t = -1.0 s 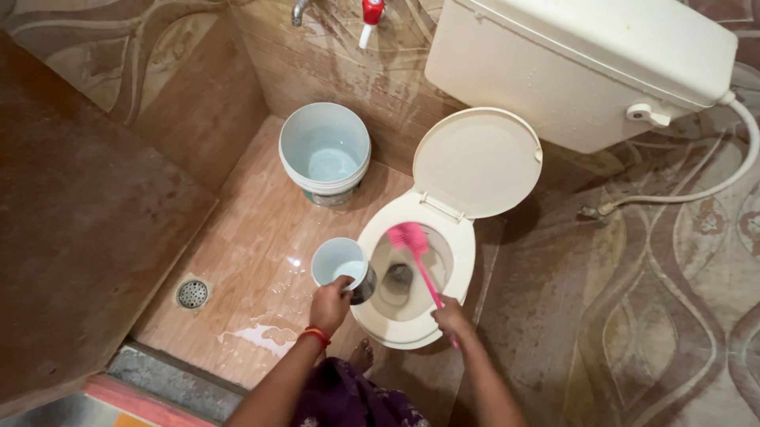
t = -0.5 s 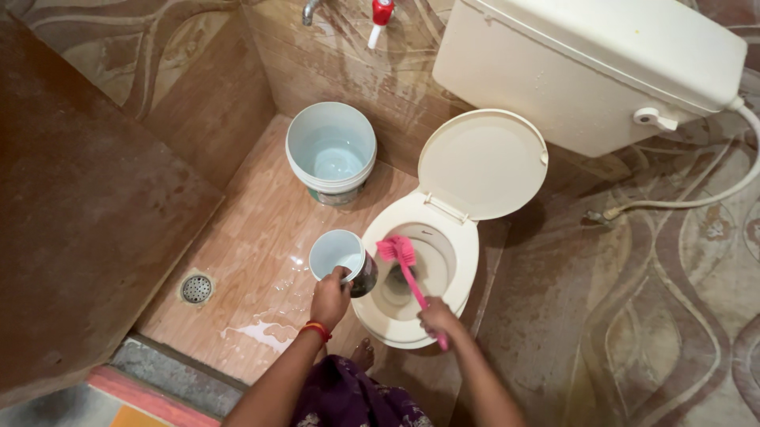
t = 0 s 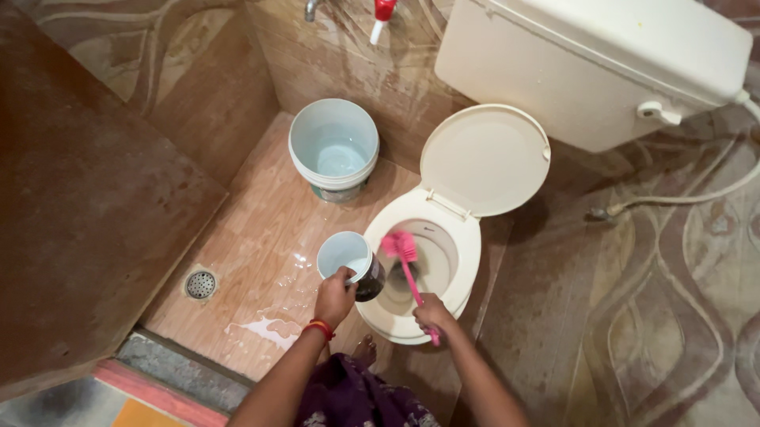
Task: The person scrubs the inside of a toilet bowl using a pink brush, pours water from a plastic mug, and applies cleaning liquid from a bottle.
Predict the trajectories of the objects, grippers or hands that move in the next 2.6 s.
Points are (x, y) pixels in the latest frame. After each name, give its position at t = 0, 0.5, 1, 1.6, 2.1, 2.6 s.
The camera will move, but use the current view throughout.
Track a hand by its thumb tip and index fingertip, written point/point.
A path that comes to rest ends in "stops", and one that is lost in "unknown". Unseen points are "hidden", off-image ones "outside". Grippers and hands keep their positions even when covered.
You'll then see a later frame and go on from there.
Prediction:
pink toilet brush: (410, 276) (407, 279) (426, 266) (438, 259) (438, 263) (457, 266)
right hand: (418, 312)/(415, 311) (415, 302)/(415, 303) (425, 273)/(426, 276) (437, 269)/(435, 270) (435, 276)/(432, 276) (452, 300)/(452, 293)

